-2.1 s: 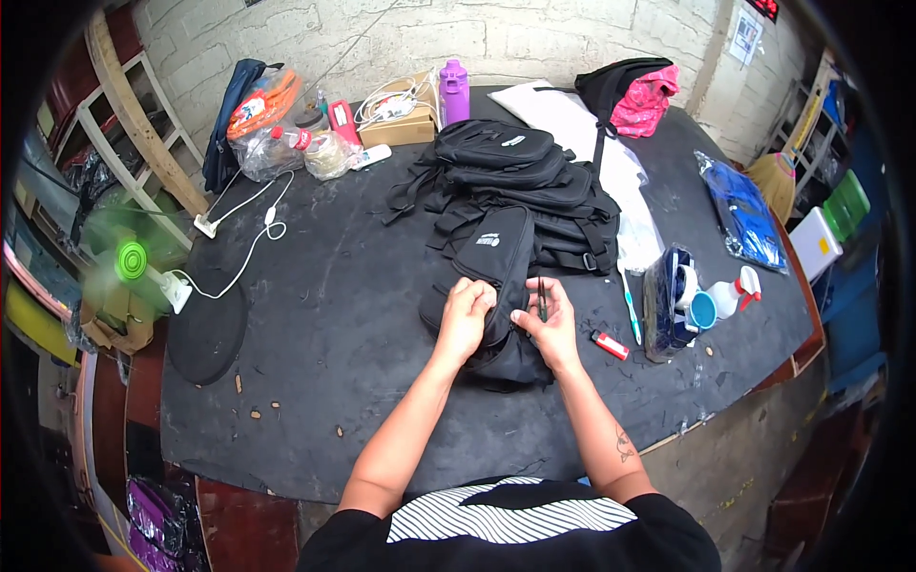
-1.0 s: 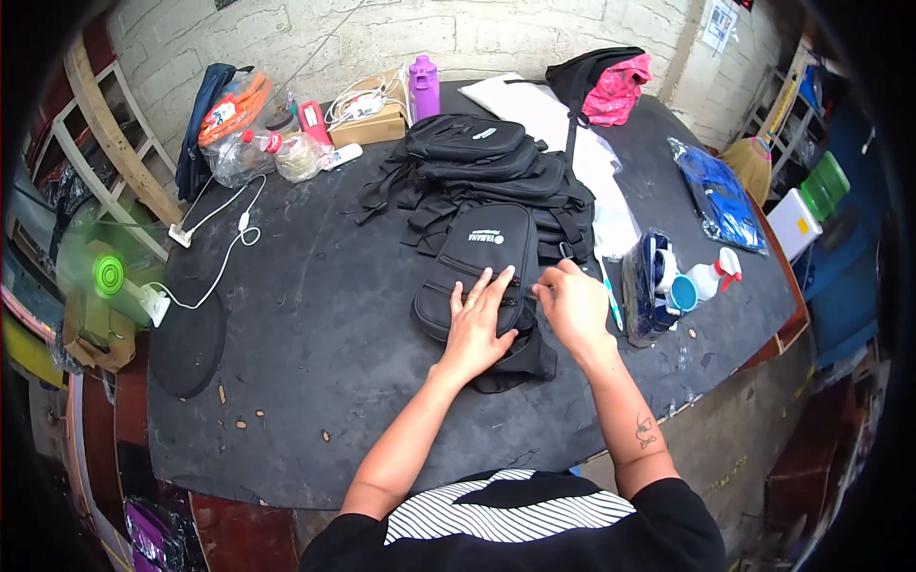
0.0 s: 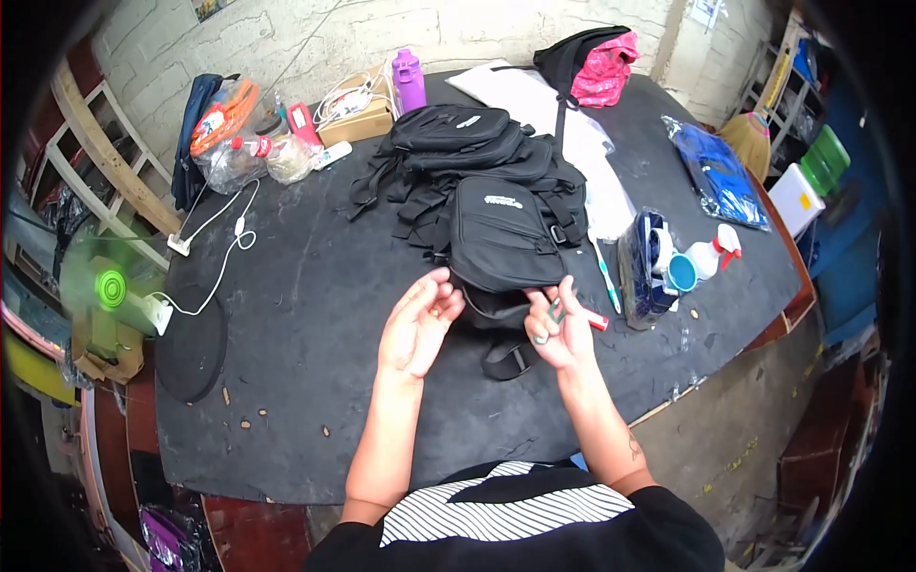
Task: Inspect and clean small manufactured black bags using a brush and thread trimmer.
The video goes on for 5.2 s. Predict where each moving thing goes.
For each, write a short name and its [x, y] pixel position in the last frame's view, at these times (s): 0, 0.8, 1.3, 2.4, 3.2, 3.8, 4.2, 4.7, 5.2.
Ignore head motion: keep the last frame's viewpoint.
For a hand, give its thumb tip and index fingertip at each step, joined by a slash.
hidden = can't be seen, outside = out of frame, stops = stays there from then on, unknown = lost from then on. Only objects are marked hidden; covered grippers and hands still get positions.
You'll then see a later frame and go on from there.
black Yamaha leg bag: [501, 250] [422, 260] [412, 264] [451, 305] [447, 301] [440, 217] [401, 252] [383, 280] [378, 327]
teal thread snips: [554, 310] [517, 291] [494, 231] [512, 300] [525, 277] [516, 308] [500, 287] [484, 257] [522, 292]
left hand: [419, 282]/[441, 290] [415, 305]/[433, 275] [389, 278]/[424, 264] [417, 268]/[443, 280] [447, 306]/[433, 337] [365, 250]/[396, 233] [400, 279]/[390, 241] [398, 250]/[373, 209] [373, 264]/[350, 227]
right hand: [568, 279]/[545, 289] [504, 280]/[497, 304] [465, 232]/[470, 233] [495, 297]/[499, 268] [518, 272]/[528, 266] [528, 261]/[507, 279] [477, 285]/[483, 291] [443, 261]/[453, 267] [471, 318]/[477, 269]

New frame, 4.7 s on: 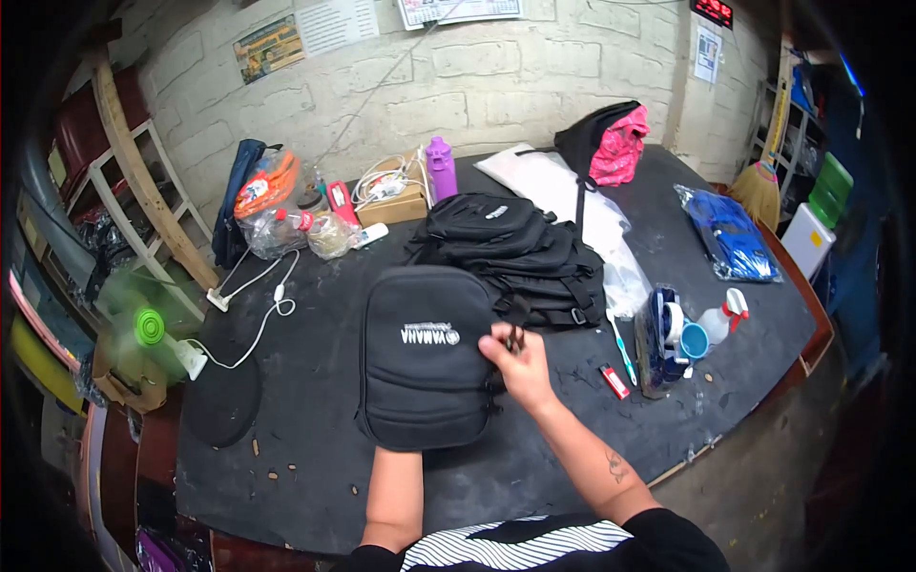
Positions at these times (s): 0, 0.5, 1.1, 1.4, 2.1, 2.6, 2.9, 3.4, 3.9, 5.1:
black Yamaha leg bag: [426, 357] [419, 398] [453, 402] [453, 405] [427, 387] [424, 394] [440, 391] [441, 389] [433, 392] [433, 397]
teal thread snips: [515, 340] [544, 372] [529, 288] [534, 303] [545, 335] [544, 343] [554, 344] [541, 343] [524, 334] [521, 342]
left hand: [440, 332]/[418, 295] [418, 343]/[398, 309] [465, 385]/[451, 351] [466, 402]/[453, 370] [461, 477]/[452, 451] [443, 491]/[436, 469] [453, 492]/[443, 468] [457, 495]/[449, 474] [457, 493]/[453, 470] [461, 488]/[456, 471]
right hand: [480, 343]/[488, 349] [503, 393]/[509, 351] [496, 300]/[516, 313] [505, 299]/[506, 315] [525, 314]/[501, 306] [519, 327]/[497, 316] [528, 326]/[507, 316] [526, 327]/[508, 310] [505, 322]/[507, 330] [506, 347]/[511, 333]

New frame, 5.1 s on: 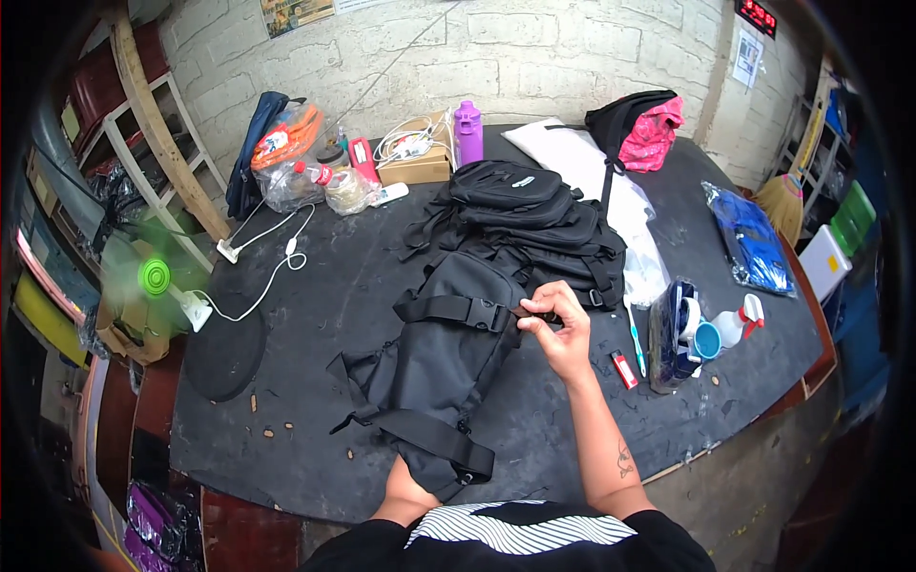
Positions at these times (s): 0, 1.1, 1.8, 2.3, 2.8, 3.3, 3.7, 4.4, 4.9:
black Yamaha leg bag: [441, 365] [461, 320] [473, 280] [475, 268] [480, 269] [460, 282] [487, 309] [512, 314] [518, 329]
teal thread snips: [541, 316] hidden [563, 361] stops
left hand: [459, 463]/[456, 444] [464, 349]/[457, 317] [407, 277]/[448, 260] [413, 263]/[450, 246] [426, 276]/[468, 256] [377, 246]/[416, 219] [500, 295]/[501, 278] [517, 297]/[505, 272] [503, 219]/[501, 204]
right hand: [523, 320]/[530, 306] [550, 255]/[546, 268] [544, 179]/[473, 230] [499, 156]/[458, 189] [514, 187]/[485, 195] [571, 285]/[554, 289] [547, 204]/[547, 217] [511, 192]/[514, 179] [528, 292]/[544, 269]

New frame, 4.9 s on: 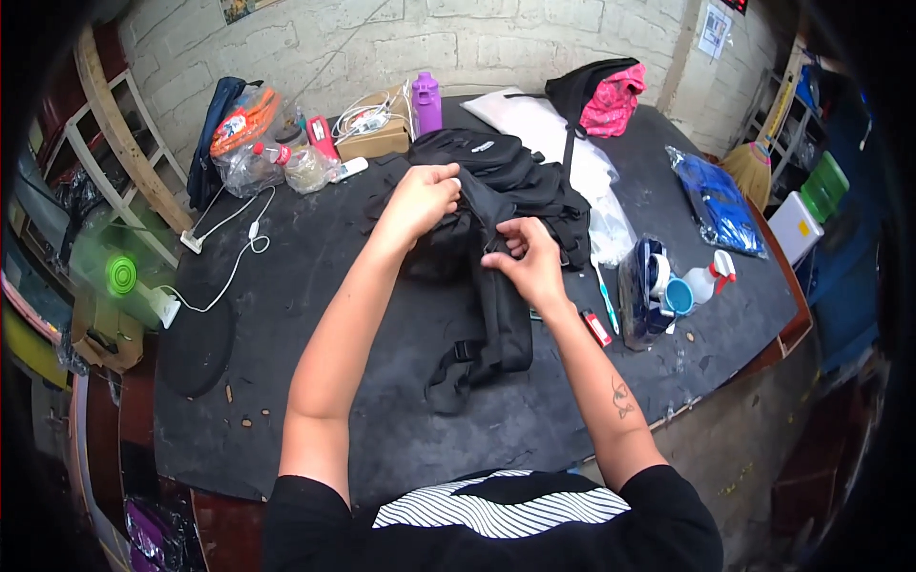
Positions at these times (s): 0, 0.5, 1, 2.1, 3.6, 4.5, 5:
black Yamaha leg bag: [484, 286] [477, 291] [492, 283] [477, 283] [480, 283] [435, 298] [478, 287]
teal thread snips: [535, 315] [535, 315] [539, 297] [543, 273] [590, 340] stops
left hand: [462, 181]/[459, 168] [482, 222]/[440, 173] [481, 272]/[470, 239] [486, 244]/[489, 239] [472, 257]/[457, 207] [452, 231]/[445, 231] [384, 219]/[411, 223]
right hand: [491, 253]/[507, 229] [504, 212]/[502, 220] [538, 297]/[538, 288] [531, 284]/[543, 266] [553, 297]/[555, 286] [453, 264]/[456, 246] [525, 291]/[500, 230]

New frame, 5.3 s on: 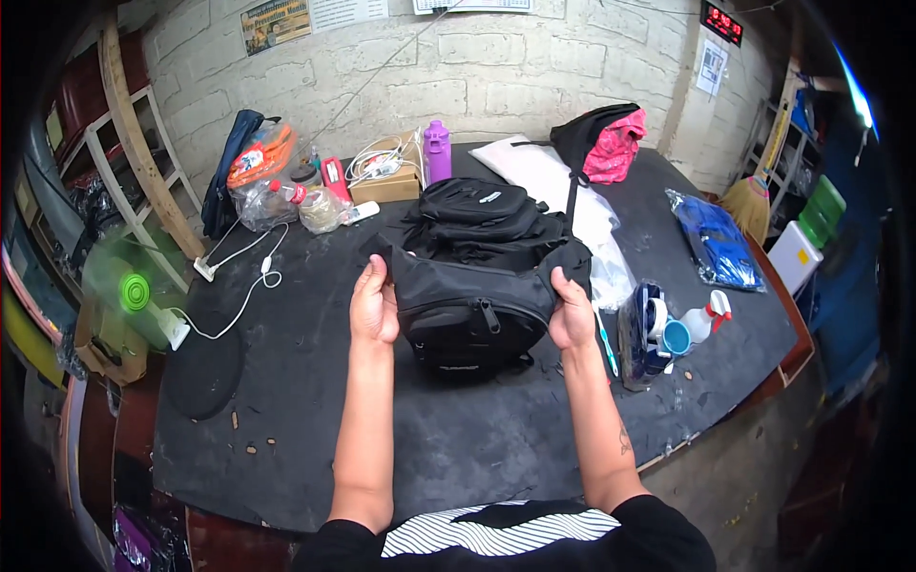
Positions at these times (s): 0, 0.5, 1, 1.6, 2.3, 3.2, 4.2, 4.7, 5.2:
black Yamaha leg bag: [469, 312] [474, 307] [475, 327] [483, 298] [489, 293] [456, 350] [482, 399] [461, 386] [469, 398]
left hand: [371, 259]/[401, 254] [365, 266]/[388, 255] [398, 279]/[415, 284] [384, 249]/[403, 236] [388, 224]/[403, 224] [389, 248]/[399, 267] [428, 324]/[430, 333] [407, 309]/[415, 317] [439, 313]/[439, 322]
right hand: [558, 270]/[533, 266] [556, 251]/[548, 240] [557, 280]/[537, 277] [572, 220]/[548, 216] [586, 219]/[560, 210] [613, 240]/[614, 206] [435, 351]/[433, 320] [512, 301]/[518, 287] [462, 345]/[464, 304]

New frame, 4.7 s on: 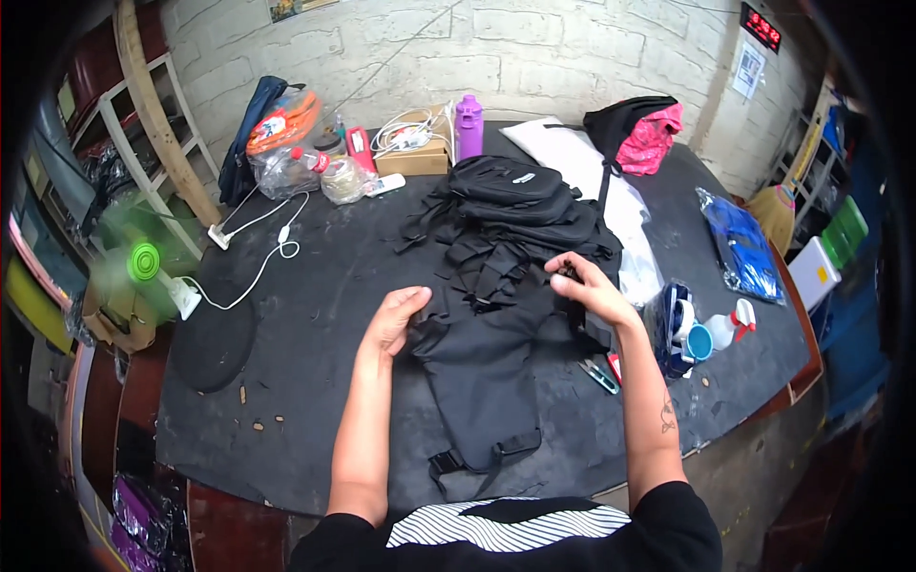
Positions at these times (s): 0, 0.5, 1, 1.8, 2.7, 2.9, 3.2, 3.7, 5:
black Yamaha leg bag: [484, 375] [492, 388] [490, 385] [494, 387] [493, 379] [500, 388] [509, 389] stops
red lighter: [614, 368] [614, 368] [614, 368] [614, 368] [614, 368] [614, 368] [615, 361] [552, 262] [534, 272]
left hand: [434, 290]/[441, 298] [467, 297]/[466, 306] [479, 302]/[475, 311] [493, 306]/[498, 252] [414, 280]/[409, 257] [555, 288]/[551, 254] [554, 258]/[548, 251] [528, 226]/[528, 239] [512, 228]/[520, 237]
right hand: [544, 290]/[550, 275] [489, 332]/[495, 289] [498, 300]/[496, 279] [528, 298]/[529, 225] [573, 297]/[576, 287] [567, 302]/[569, 287] [614, 356]/[623, 346] [552, 261]/[562, 262] [519, 266]/[537, 262]

